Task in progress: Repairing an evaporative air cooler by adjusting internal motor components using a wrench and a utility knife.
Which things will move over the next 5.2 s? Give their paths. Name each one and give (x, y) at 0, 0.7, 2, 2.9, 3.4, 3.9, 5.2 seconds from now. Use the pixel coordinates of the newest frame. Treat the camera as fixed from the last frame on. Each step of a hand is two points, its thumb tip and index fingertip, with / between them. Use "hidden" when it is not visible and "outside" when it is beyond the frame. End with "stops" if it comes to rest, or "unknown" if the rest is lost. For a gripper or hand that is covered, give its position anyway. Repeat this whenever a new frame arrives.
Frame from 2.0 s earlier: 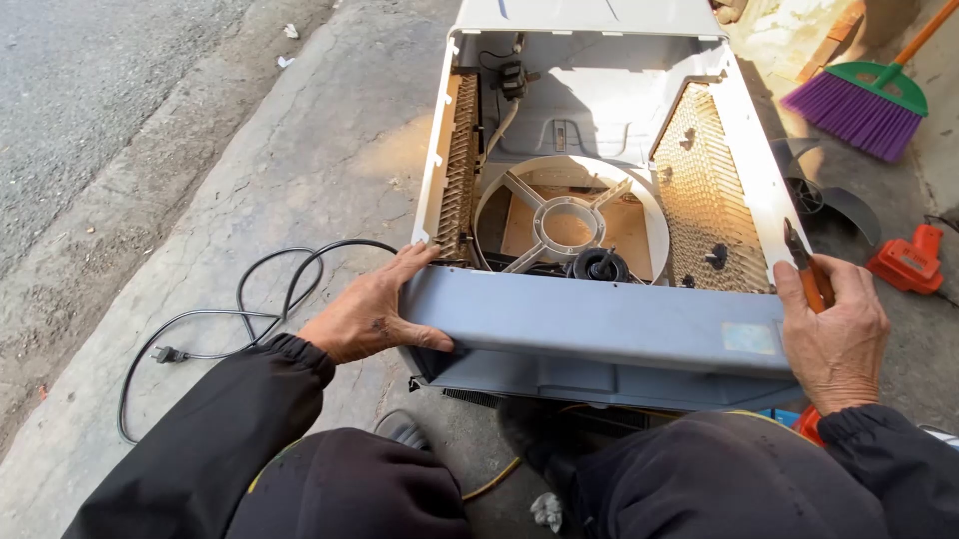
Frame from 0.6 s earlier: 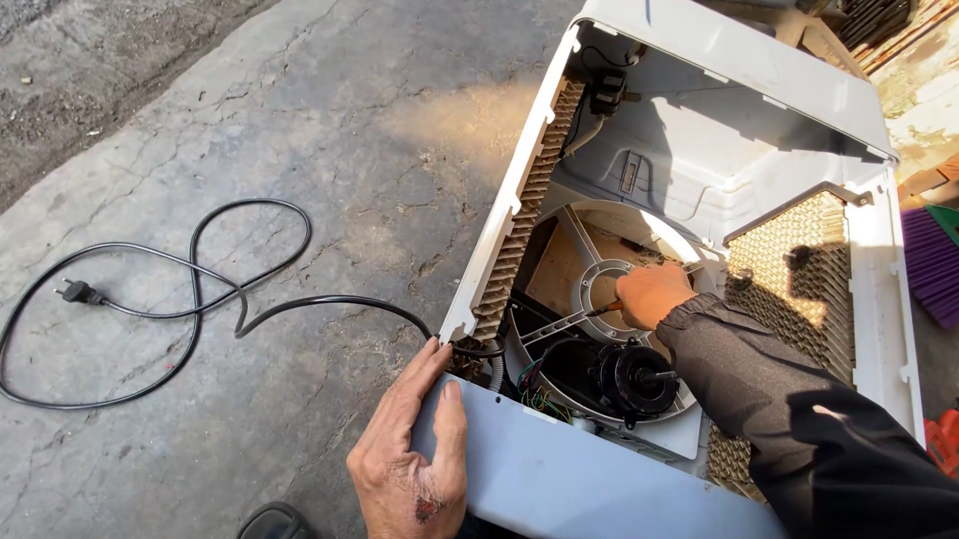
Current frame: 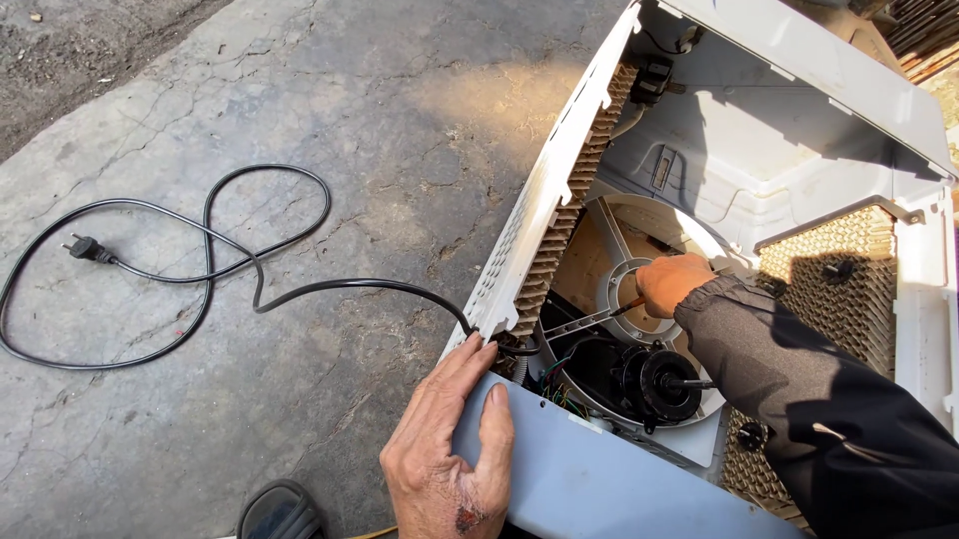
right hand: (657, 302)/(654, 303) (645, 306)/(646, 295) (649, 314)/(672, 311) (655, 310)/(667, 301) (656, 299)/(656, 301) (653, 324)/(677, 316) (653, 320)/(665, 318)

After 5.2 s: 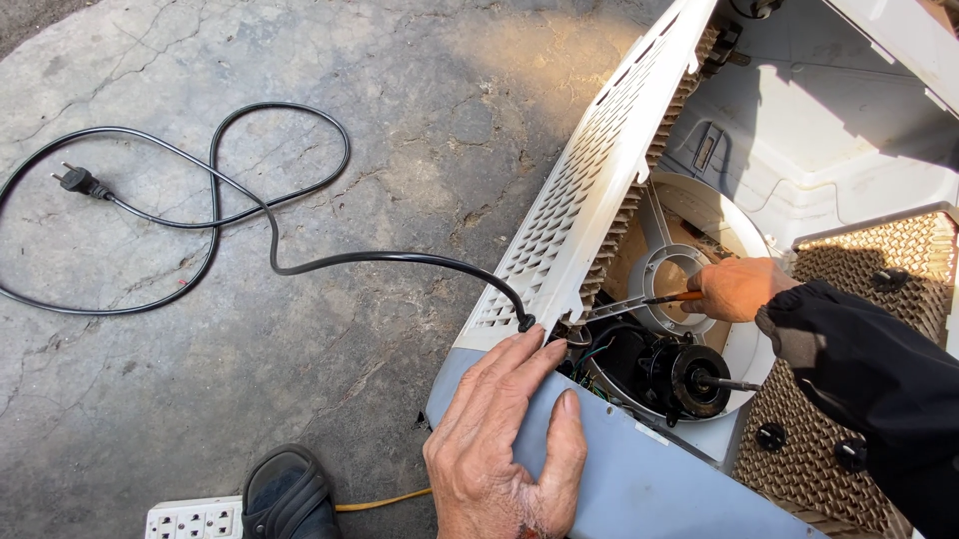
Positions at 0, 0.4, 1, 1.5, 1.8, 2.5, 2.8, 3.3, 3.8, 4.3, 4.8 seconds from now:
right hand: (683, 309)/(693, 308) (678, 307)/(709, 308) (678, 305)/(699, 298) (678, 314)/(713, 319) (669, 315)/(697, 315) (680, 309)/(697, 310) (669, 325)/(681, 325) (674, 312)/(687, 307) (667, 318)/(702, 317) (697, 316)/(715, 320) (683, 308)/(703, 300)

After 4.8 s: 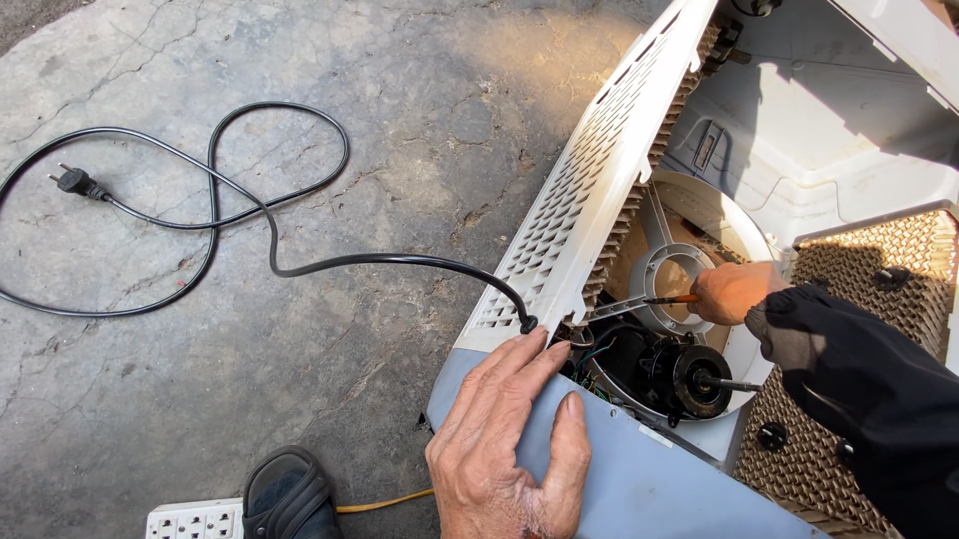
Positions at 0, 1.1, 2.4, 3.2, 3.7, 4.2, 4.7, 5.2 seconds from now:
right hand: (685, 307)/(705, 299) (679, 321)/(693, 323) (677, 320)/(691, 336) (674, 323)/(692, 336) (669, 319)/(686, 323) (668, 316)/(687, 348) (667, 306)/(679, 316) (662, 311)/(688, 329)

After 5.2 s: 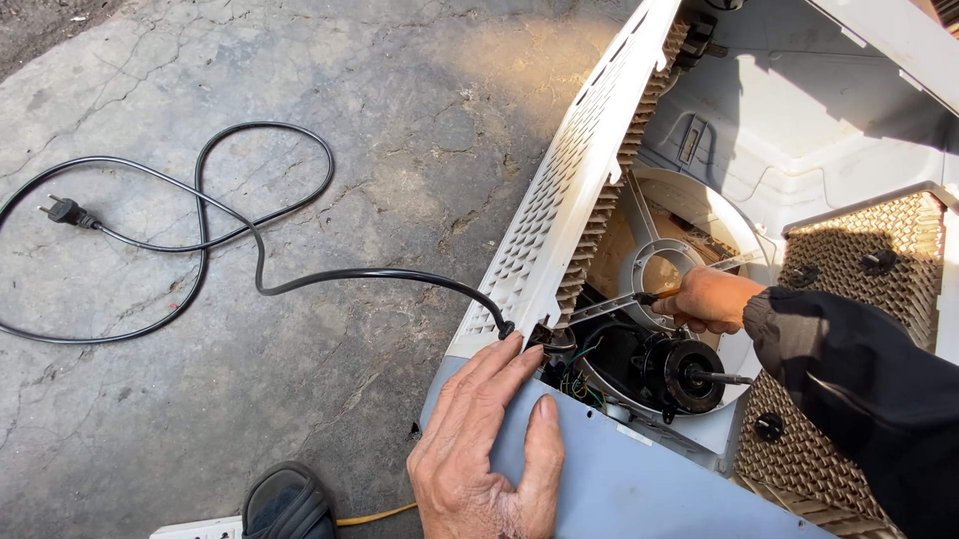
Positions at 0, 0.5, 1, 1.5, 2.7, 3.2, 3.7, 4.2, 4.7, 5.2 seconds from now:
orange-handled cutting pliers: (668, 296) (665, 294) (669, 299) (673, 300) (660, 307) (667, 308) (692, 300) (682, 299) (680, 297) (678, 292)
right hand: (652, 305)/(678, 321) (650, 303)/(688, 315) (656, 312)/(683, 332) (670, 312)/(688, 323) (661, 313)/(669, 310) (654, 315)/(668, 321) (707, 305)/(708, 312) (702, 313)/(685, 294) (700, 303)/(691, 294) (687, 297)/(692, 290)

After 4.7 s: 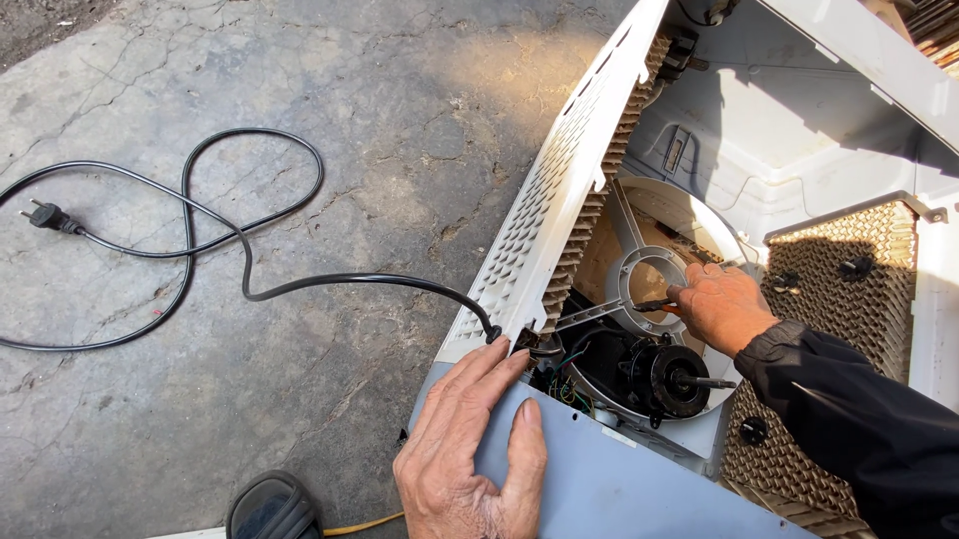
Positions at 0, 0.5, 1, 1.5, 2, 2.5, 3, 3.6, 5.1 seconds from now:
orange-handled cutting pliers: (667, 305) (665, 301) (659, 302) (654, 299) (650, 300) (648, 299) (650, 300) (654, 300) (666, 296)
right hand: (686, 312)/(678, 303) (673, 306)/(678, 299) (667, 299)/(671, 296) (663, 299)/(661, 297) (666, 292)/(663, 293) (671, 277)/(667, 293) (669, 277)/(672, 292) (671, 282)/(680, 291) (664, 297)/(683, 295)

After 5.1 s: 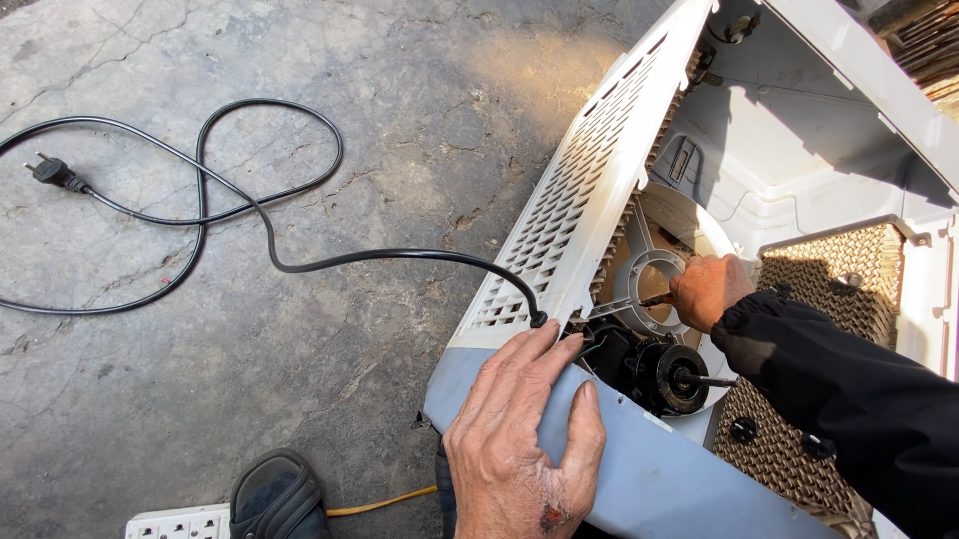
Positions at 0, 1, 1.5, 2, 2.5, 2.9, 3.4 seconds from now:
orange-handled cutting pliers: (668, 298) (669, 308) (666, 300) (682, 308) (685, 310) (787, 342) outside
left hand: (581, 383)/(577, 338) (581, 389)/(576, 342) (579, 384)/(573, 337) (577, 382)/(572, 335) (584, 384)/(576, 338) (777, 388)/(743, 320) outside
right hand: (668, 299)/(685, 299) (692, 317)/(691, 319) (677, 300)/(681, 301) (671, 320)/(677, 334) (679, 306)/(671, 321) (809, 313)/(765, 390) (881, 417)/(938, 268)

